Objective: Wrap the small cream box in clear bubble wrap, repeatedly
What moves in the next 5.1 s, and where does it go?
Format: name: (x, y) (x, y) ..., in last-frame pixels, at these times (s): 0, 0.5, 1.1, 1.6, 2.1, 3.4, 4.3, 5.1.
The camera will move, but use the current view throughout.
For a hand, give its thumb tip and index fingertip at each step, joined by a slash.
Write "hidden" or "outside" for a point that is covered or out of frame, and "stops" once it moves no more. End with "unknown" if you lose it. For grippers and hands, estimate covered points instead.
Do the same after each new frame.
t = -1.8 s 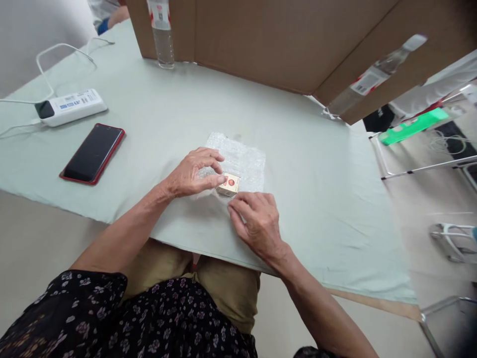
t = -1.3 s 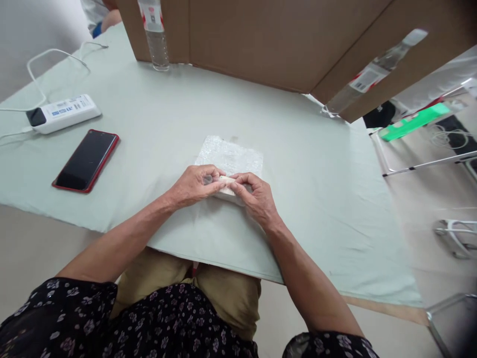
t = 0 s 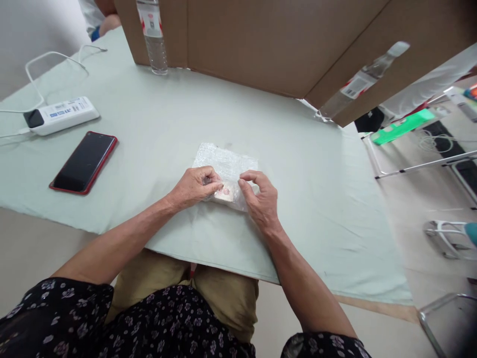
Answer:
small cream box with red logo: (224, 192) (220, 189) hidden hidden hidden (233, 196) hidden hidden
left hand: (223, 184)/(215, 187) (212, 182)/(212, 175) (190, 186)/(183, 186) (206, 185)/(200, 185) (214, 184)/(213, 182) (228, 192)/(227, 192) (228, 192)/(230, 176) (227, 193)/(234, 188)
right hand: (242, 181)/(239, 182) (221, 197)/(217, 191) (218, 194)/(216, 189) (217, 195)/(216, 189) (216, 197)/(218, 192) (239, 188)/(249, 169) (236, 198)/(235, 174) (229, 168)/(236, 169)

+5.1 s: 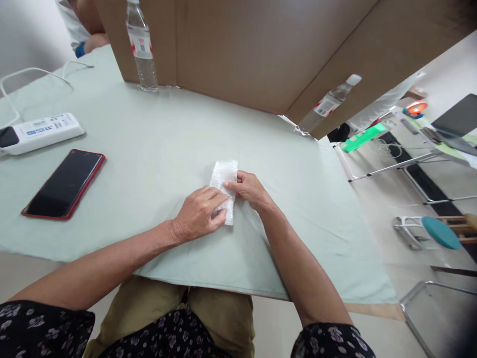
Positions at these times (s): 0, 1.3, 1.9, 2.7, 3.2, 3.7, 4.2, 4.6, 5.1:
small cream box with red logo: hidden (225, 211) (222, 207) (220, 211) (218, 215) stops
clear bubble wrap sheet: (224, 189) (226, 209) (224, 201) (222, 207) (221, 207) (219, 207) (218, 207) stops
left hand: (222, 208)/(228, 202) (220, 211)/(221, 200) (225, 212)/(226, 187) (225, 214)/(230, 192) (225, 212)/(228, 190) (225, 210)/(226, 190) (219, 209)/(223, 186) stops
right hand: (221, 183)/(228, 183) (224, 213)/(221, 200) (239, 199)/(241, 188) (219, 219)/(221, 193) (228, 213)/(230, 184) (222, 211)/(228, 187) (222, 209)/(228, 188) (224, 207)/(227, 189) (220, 194)/(220, 193)

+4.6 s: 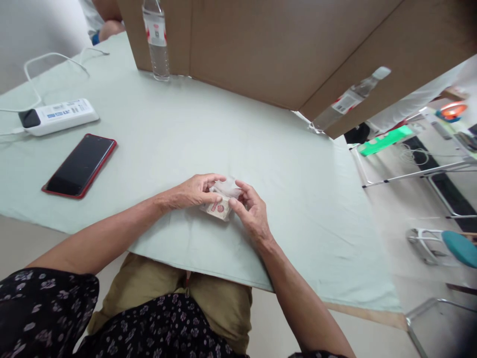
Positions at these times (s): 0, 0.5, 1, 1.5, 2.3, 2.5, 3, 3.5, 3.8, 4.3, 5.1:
small cream box with red logo: (219, 207) (220, 205) (222, 202) (220, 200) (216, 196) (215, 196) (213, 195) (215, 196) stops
clear bubble wrap sheet: (221, 199) (220, 200) (221, 199) (219, 199) (215, 196) (215, 196) (212, 195) (215, 196) stops
left hand: (223, 200)/(229, 181) (224, 199)/(229, 181) (224, 190)/(227, 184) (222, 183)/(222, 193) (216, 182)/(214, 193) (215, 182)/(212, 194) (211, 174)/(212, 182) (209, 167)/(203, 180) (209, 165)/(198, 181) (210, 169)/(201, 179) (217, 195)/(223, 175)
right hand: (229, 198)/(233, 182) (225, 185)/(225, 185) (227, 184)/(224, 185) (226, 191)/(220, 188) (217, 202)/(214, 194) (217, 201)/(213, 196) (216, 201)/(217, 197) (215, 203)/(221, 192) (217, 204)/(219, 195) (220, 200)/(227, 196) (216, 206)/(220, 178)

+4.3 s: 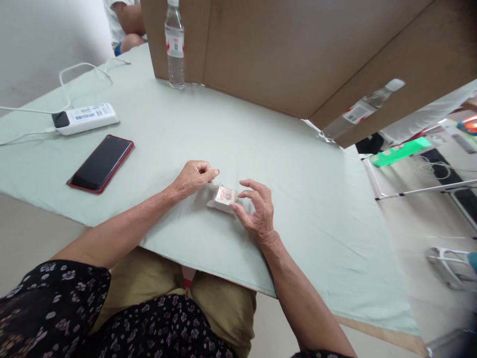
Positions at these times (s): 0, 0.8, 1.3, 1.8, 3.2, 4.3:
small cream box with red logo: (224, 199) (226, 197) (229, 193) (229, 194) (285, 182) (285, 182)
clear bubble wrap sheet: (224, 199) (225, 197) (229, 194) (228, 195) (234, 199) (231, 196)
left hand: (219, 172)/(210, 181) (225, 197)/(231, 178) (220, 201)/(230, 174) (219, 201)/(235, 170) (228, 192)/(234, 187) (220, 188)/(215, 185)
right hand: (228, 202)/(235, 199) (223, 208)/(228, 181) (225, 204)/(232, 179) (236, 197)/(233, 194) (254, 183)/(263, 171) (250, 182)/(244, 187)

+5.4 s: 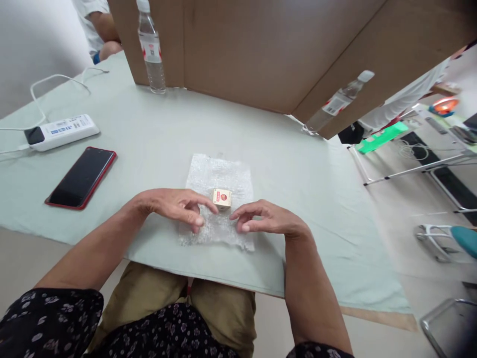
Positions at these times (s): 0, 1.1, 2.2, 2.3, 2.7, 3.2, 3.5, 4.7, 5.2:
small cream box with red logo: (221, 199) (221, 199) (221, 199) (221, 199) (270, 178) (219, 196) stops
left hand: (204, 222)/(221, 210) (187, 176)/(195, 170) (203, 222)/(215, 180) (205, 217)/(215, 178) (203, 210)/(212, 177) (202, 211)/(211, 178) (200, 209)/(210, 184) (205, 195)/(214, 182) (214, 200)/(215, 193)
right hand: (240, 223)/(233, 220) (232, 193)/(229, 181) (247, 210)/(249, 177) (260, 189)/(274, 164) (260, 182)/(268, 171) (216, 204)/(217, 186) (218, 204)/(217, 186) (223, 234)/(218, 235) (225, 237)/(221, 235)

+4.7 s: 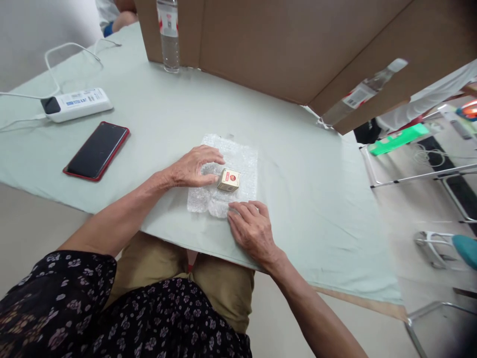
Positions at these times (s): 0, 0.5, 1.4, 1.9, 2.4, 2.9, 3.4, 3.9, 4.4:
clear bubble wrap sheet: (224, 178) (224, 177) (230, 163) (230, 168) (231, 167) (225, 170) (226, 169) (231, 167) (241, 167)
left hand: (216, 178)/(225, 167) (226, 182)/(226, 177) (233, 179)/(223, 183) (232, 183)/(222, 185) (228, 181)/(221, 183) (212, 174)/(213, 169) (202, 185)/(190, 179) (211, 184)/(204, 179) (223, 181)/(222, 182)
right hand: (230, 217)/(226, 218) (232, 220)/(229, 217) (241, 177)/(237, 180) (239, 180)/(237, 183) (229, 188)/(227, 192) (225, 190)/(219, 185) (223, 188)/(219, 184) (223, 187)/(219, 185) (225, 193)/(222, 190)

